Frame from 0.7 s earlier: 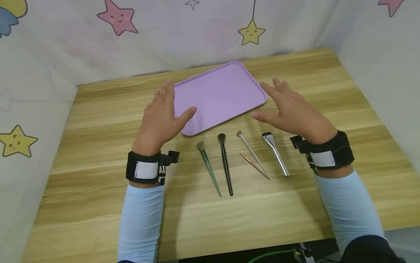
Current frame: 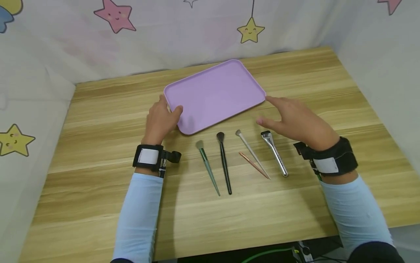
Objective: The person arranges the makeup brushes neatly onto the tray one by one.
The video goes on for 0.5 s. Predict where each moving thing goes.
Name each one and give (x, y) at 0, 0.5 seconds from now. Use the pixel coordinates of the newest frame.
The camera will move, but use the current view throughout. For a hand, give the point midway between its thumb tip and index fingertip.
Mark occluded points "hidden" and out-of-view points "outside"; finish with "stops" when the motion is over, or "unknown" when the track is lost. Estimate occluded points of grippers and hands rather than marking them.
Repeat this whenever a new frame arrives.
left hand: (168, 101) (174, 113)
right hand: (257, 108) (260, 118)

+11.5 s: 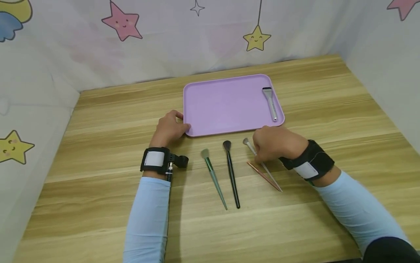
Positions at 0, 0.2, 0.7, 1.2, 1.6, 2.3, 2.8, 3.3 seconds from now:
thin white makeup brush: (262, 164) (263, 163) (258, 150) (255, 141) (251, 135) (255, 123) (259, 118) (259, 115)
right hand: (258, 158) (257, 157) (252, 146) (245, 137) (244, 131) (249, 119) (253, 114) (253, 111)

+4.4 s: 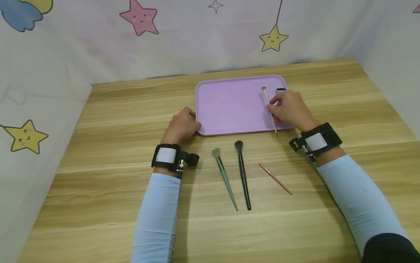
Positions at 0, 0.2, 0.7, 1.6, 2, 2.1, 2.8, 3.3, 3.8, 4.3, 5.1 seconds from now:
right hand: (263, 108) (264, 108) (262, 110) (266, 120) (263, 116) (263, 116) (262, 115) (257, 117) (256, 124) (255, 133) (255, 143)

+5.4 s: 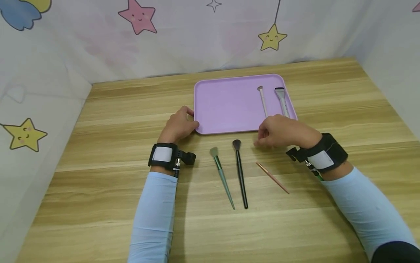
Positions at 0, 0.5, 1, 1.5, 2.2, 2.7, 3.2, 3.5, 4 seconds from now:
small rose-gold makeup brush: (272, 178) (272, 178) (272, 178) (273, 177) (261, 159) (254, 143) (252, 138) (253, 136) (254, 132)
right hand: (254, 144) (255, 150) (258, 160) (264, 171) (254, 157) (249, 143) (247, 139) (246, 137) (246, 132)

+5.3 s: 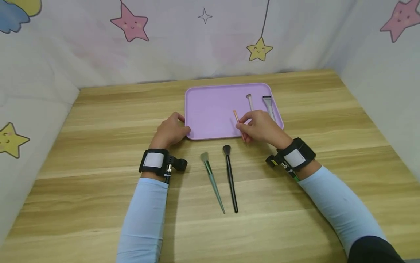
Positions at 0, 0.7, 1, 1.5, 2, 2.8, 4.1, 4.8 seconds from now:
right hand: (234, 127) (234, 123) (234, 123) (235, 119) (233, 126) (234, 126) (227, 133) (228, 139)

